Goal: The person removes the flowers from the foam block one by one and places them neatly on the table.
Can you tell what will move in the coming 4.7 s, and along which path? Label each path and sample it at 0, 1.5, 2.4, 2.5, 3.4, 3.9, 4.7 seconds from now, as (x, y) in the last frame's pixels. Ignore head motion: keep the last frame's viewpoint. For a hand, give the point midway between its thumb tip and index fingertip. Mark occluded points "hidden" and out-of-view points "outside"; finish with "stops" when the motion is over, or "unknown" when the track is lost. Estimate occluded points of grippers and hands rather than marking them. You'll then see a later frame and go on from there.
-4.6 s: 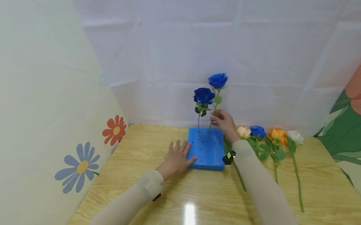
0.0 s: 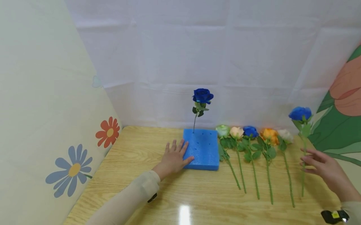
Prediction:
bright blue rose with light green stem: (305, 136) (302, 156) (299, 157) stops
right hand: (288, 151) (291, 164) (287, 164) (288, 164) (284, 165) unknown

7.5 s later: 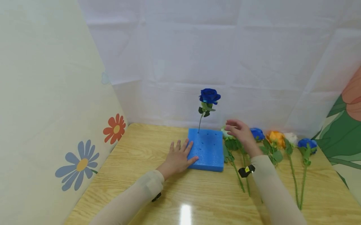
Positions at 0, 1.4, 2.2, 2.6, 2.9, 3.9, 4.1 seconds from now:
right hand: (214, 123) (200, 121) (192, 121) (189, 121) (188, 120) (187, 118) (187, 115)

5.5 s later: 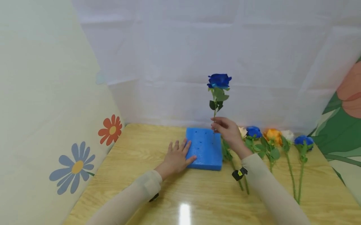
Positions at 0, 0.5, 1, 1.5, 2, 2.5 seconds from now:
dark blue rose with dark leaves: (217, 104) (227, 106) (243, 110) (265, 119) (278, 126) (286, 130)
right hand: (200, 121) (210, 124) (224, 128) (243, 137) (256, 144) (265, 148)

